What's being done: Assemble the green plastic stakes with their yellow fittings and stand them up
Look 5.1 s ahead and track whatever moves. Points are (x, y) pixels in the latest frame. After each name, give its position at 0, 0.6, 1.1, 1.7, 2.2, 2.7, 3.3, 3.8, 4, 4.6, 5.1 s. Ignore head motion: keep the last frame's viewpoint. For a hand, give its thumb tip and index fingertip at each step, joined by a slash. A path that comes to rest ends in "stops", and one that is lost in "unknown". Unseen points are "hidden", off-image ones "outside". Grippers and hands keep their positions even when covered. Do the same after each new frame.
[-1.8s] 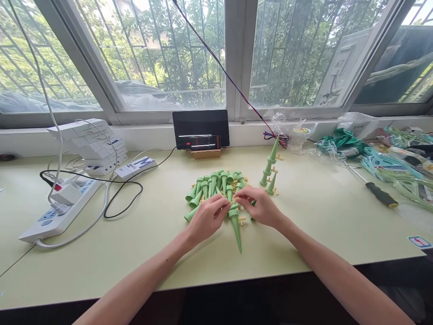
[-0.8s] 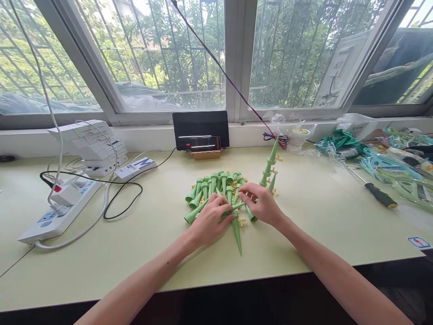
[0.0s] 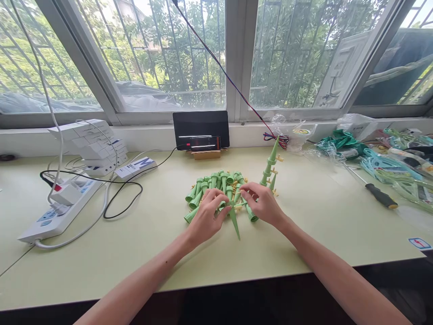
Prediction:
green plastic stake with yellow valve: (233, 218) (231, 209) (230, 209) (230, 209) (230, 209) (231, 209) (228, 210) stops
small yellow valve screw: (240, 190) (240, 191) (238, 194) (236, 197) (236, 198) (236, 198) stops
left hand: (229, 206)/(230, 205) (224, 201)/(224, 202) (224, 201)/(224, 202) (224, 201)/(224, 202) (224, 201)/(224, 202) (224, 201)/(226, 200) (225, 200)/(227, 197) stops
right hand: (243, 192)/(239, 194) (243, 191)/(239, 194) (242, 193)/(238, 197) (238, 198)/(235, 198) (238, 199)/(234, 199) (238, 200)/(235, 200) (236, 202)/(237, 202) stops

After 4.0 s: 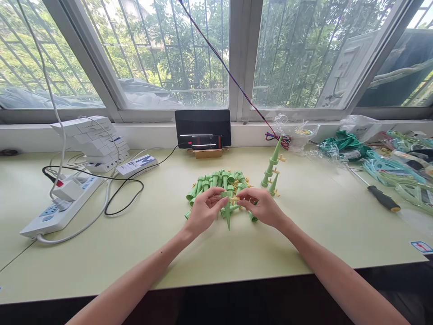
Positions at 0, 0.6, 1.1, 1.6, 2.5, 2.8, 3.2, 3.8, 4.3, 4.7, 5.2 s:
right hand: (237, 201)/(236, 201) (237, 201)/(236, 201) (236, 201)/(237, 202) (237, 202)/(237, 204) (238, 201)/(238, 208) (238, 199)/(240, 210) (237, 201)/(237, 202) (237, 201)/(237, 207) (235, 204)/(236, 201) (236, 200)/(237, 207) (236, 200)/(238, 205)

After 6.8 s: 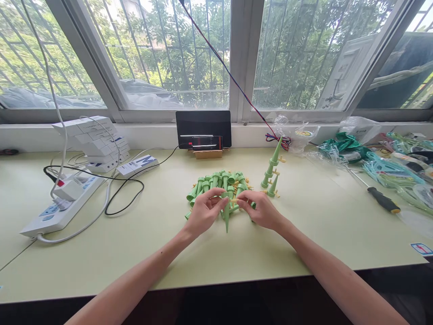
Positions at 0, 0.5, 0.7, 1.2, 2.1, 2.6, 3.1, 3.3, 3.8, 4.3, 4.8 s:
left hand: (229, 199)/(227, 195) (229, 200)/(227, 195) (229, 199)/(226, 195) (229, 200)/(226, 196) (228, 199)/(226, 195) (235, 209)/(229, 194) stops

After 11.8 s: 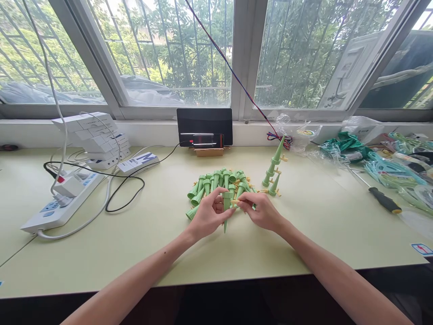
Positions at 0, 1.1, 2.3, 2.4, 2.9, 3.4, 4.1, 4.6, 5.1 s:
right hand: (239, 203)/(241, 209) (238, 202)/(241, 211) (238, 202)/(244, 213) (238, 202)/(244, 213) (238, 202)/(245, 213) (239, 202)/(242, 212) (239, 202)/(246, 214) (238, 202)/(245, 213) (237, 201)/(236, 197)

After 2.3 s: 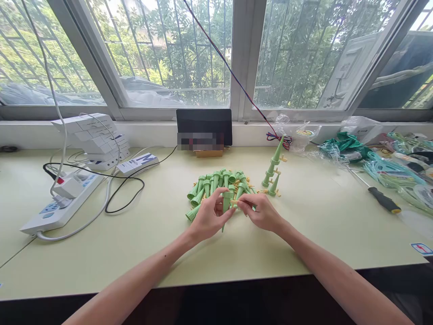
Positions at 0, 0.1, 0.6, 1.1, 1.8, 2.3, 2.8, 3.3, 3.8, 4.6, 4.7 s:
left hand: (237, 209)/(232, 194) (237, 209)/(232, 195) (236, 209)/(231, 194) (235, 209)/(231, 194) (236, 209)/(231, 194) (236, 209)/(231, 194) (238, 212)/(234, 196) (239, 212)/(235, 197) (234, 204)/(236, 197) (236, 207)/(227, 215) (236, 209)/(226, 217)
right hand: (238, 202)/(244, 214) (238, 202)/(244, 214) (238, 202)/(244, 214) (238, 202)/(242, 213) (238, 203)/(246, 215) (238, 203)/(245, 214) (236, 201)/(236, 197) (235, 202)/(236, 200) (239, 195)/(242, 202) stops

